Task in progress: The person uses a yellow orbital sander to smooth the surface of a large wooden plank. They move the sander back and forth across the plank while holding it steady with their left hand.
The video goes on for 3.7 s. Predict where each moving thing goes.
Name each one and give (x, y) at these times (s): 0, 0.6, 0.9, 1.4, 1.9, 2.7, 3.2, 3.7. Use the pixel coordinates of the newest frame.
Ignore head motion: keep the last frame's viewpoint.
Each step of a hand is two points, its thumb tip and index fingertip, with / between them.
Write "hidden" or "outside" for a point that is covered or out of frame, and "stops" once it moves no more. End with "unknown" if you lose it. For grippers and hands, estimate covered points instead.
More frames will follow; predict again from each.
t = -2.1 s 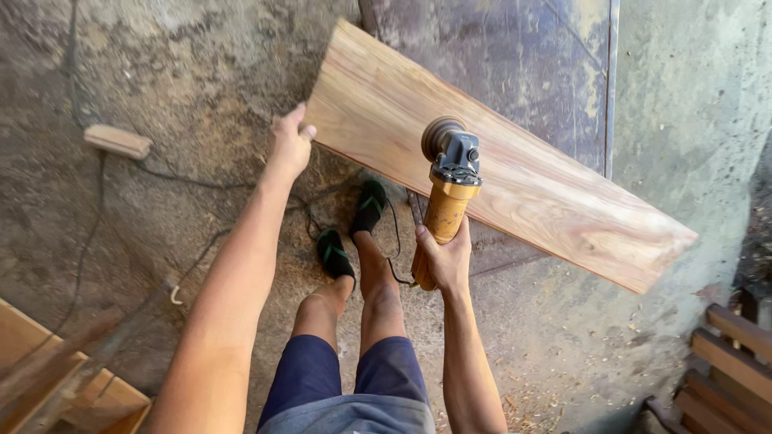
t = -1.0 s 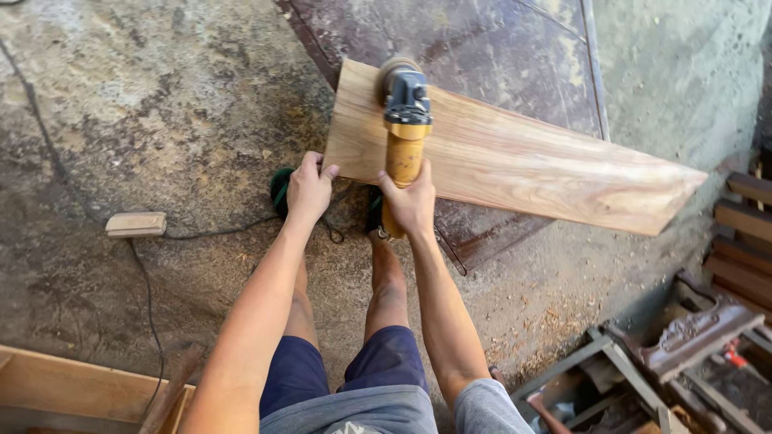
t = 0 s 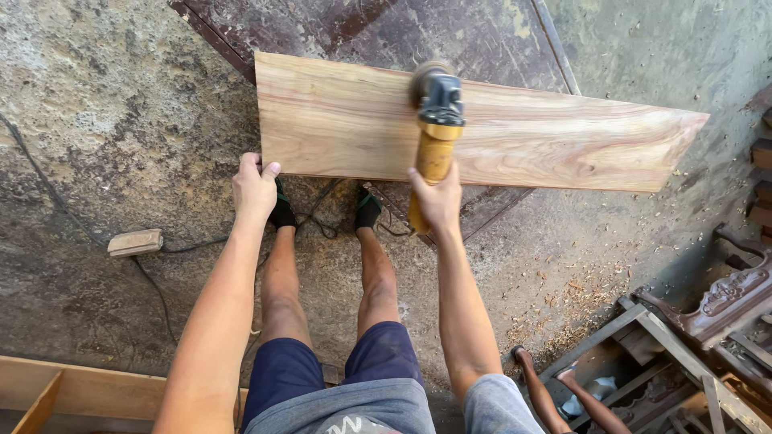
yellow power sander: (435, 140) (356, 146) (441, 155) (363, 137) (421, 145) (317, 158) (397, 177) (369, 170)
left hand: (276, 165)/(262, 160) (277, 165)/(263, 160) (279, 165)/(265, 160) (360, 181)/(336, 160) (425, 175)/(398, 141) (319, 192)/(304, 169) (395, 203)/(373, 173) (383, 198)/(359, 170)
right hand: (413, 174)/(433, 164) (350, 185)/(377, 165) (415, 184)/(435, 173) (348, 176)/(375, 158) (398, 178)/(414, 166) (300, 199)/(325, 185) (368, 205)/(388, 196) (357, 206)/(379, 187)

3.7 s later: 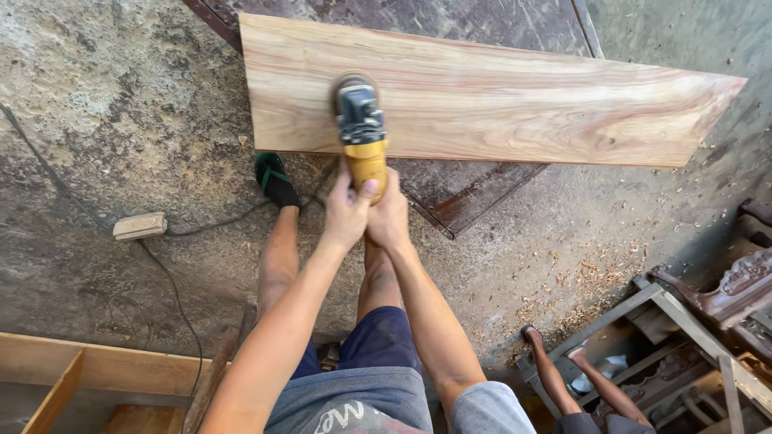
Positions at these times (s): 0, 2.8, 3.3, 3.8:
yellow power sander: (364, 148) (322, 166) (426, 179) (383, 168)
right hand: (352, 189)/(378, 167) (304, 210)/(334, 187) (394, 207)/(416, 200) (368, 209)/(395, 185)

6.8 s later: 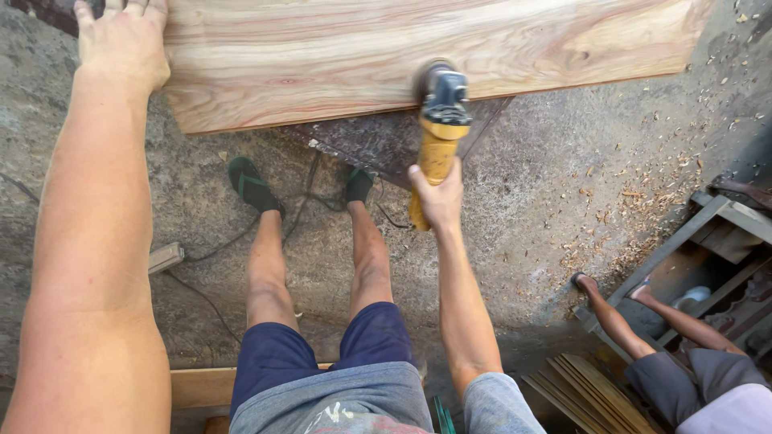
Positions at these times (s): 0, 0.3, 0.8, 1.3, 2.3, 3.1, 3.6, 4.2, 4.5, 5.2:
yellow power sander: (440, 136) (375, 143) (471, 138) (481, 136) (248, 152) (263, 146) (246, 152) (350, 138) (388, 133) (466, 121)
large wooden plank: hidden (429, 48) (439, 50) (431, 45) (401, 57) (395, 53) (398, 54) (426, 47) (437, 51) (463, 51)
right hand: (410, 170)/(431, 161) (370, 183)/(396, 158) (446, 171)/(466, 156) (452, 167)/(471, 154) (245, 196)/(271, 167) (256, 192)/(284, 166) (247, 197)/(274, 168) (340, 178)/(366, 158) (375, 174)/(401, 153) (451, 159)/(471, 144)

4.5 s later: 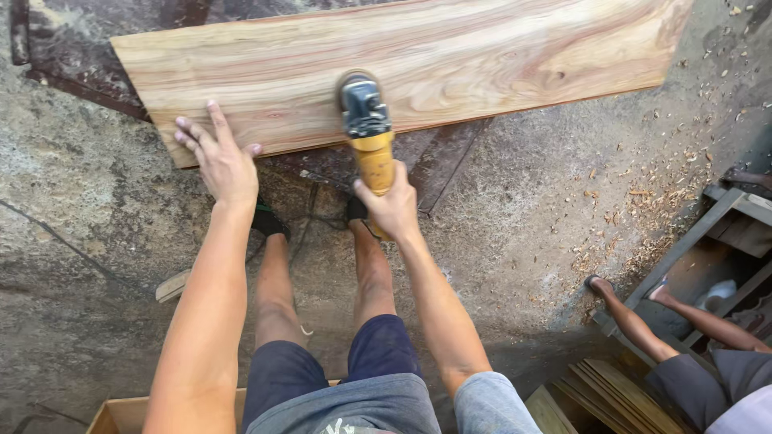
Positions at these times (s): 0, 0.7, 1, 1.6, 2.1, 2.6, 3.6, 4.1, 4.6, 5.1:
yellow power sander: (370, 145) (446, 130) (535, 132) (384, 148) (260, 186) (256, 195) (275, 212) (308, 207) (438, 183) (483, 170)
large wooden plank: (413, 65) (443, 64) (448, 70) (425, 79) (415, 82) stops
left hand: (258, 146)/(207, 98) (256, 150)/(218, 92) (265, 147)/(232, 91) (271, 156)/(234, 116) (275, 224)/(243, 194) (265, 229)/(232, 199) (283, 244)/(261, 219) (325, 239)/(294, 211) (433, 212)/(410, 179) (253, 163)/(192, 128)
right hand: (358, 184)/(384, 164) (432, 167)/(453, 153) (505, 155)/(522, 148) (363, 181)/(387, 170) (253, 227)/(277, 206) (250, 239)/(270, 211) (262, 251)/(285, 225) (304, 245)/(324, 219) (416, 217)/(434, 202) (459, 201)/(475, 186)

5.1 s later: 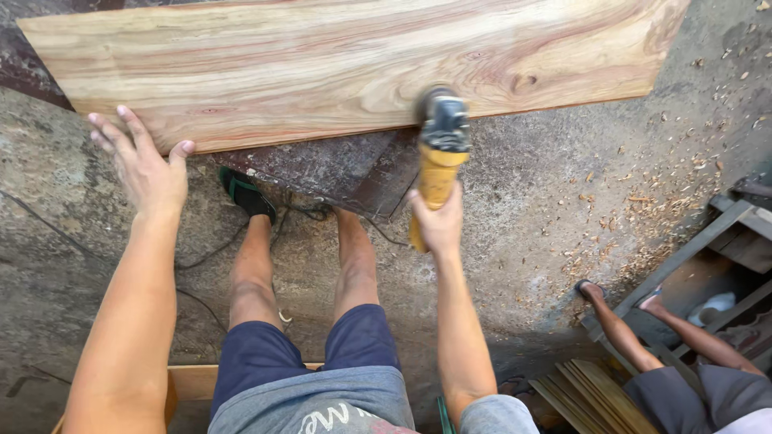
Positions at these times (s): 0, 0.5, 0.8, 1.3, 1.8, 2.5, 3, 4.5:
yellow power sander: (440, 160) (351, 145) (256, 144) (140, 136) (282, 115) (389, 99) (299, 112) (414, 126)
large wooden plank: (372, 58) (343, 63) (310, 69) (317, 67) (333, 67) (370, 60) (385, 69) (400, 74)
left hand: (193, 145)/(118, 105) (191, 151)/(130, 116) (151, 160)/(112, 138) (143, 153)/(139, 147) (147, 150)/(132, 146) (229, 147)/(205, 95) (248, 128)/(158, 69) (247, 128)/(160, 65)
right hand: (412, 194)/(434, 177) (331, 182)/(357, 166) (243, 187)/(274, 161) (146, 185)/(180, 151) (257, 157)/(289, 139) (360, 139)/(392, 125) (307, 158)/(336, 128) (405, 164)/(433, 145)

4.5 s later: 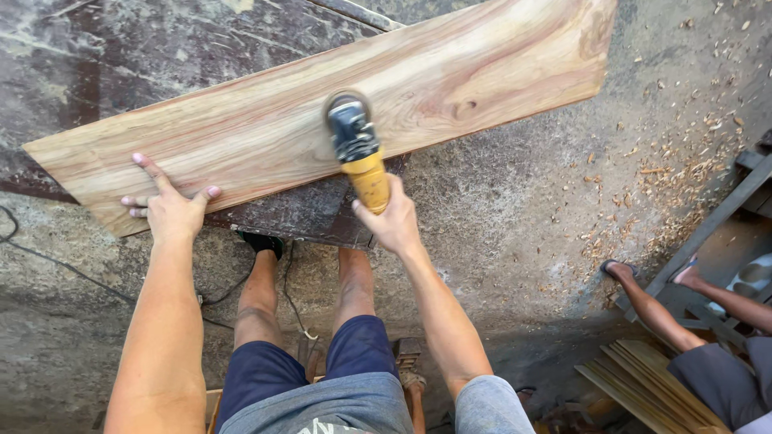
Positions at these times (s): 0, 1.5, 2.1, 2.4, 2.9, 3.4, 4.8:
yellow power sander: (362, 164) (318, 140) (401, 151) (287, 197) (195, 213) (164, 212) (379, 131)
large wooden plank: (350, 108) (340, 112) (326, 109) (343, 102) (343, 102) (364, 115) (332, 125)
left hand: (220, 190)/(131, 157) (220, 183)/(133, 151) (216, 183)/(130, 151) (248, 206)/(207, 183) (182, 280)/(182, 271) (140, 250)/(142, 239) (135, 247)/(131, 244)
right hand: (360, 203)/(386, 176) (315, 183)/(345, 152) (372, 186)/(394, 166) (269, 239)/(288, 214) (194, 255)/(214, 230) (162, 255)/(189, 226) (352, 164)/(370, 150)

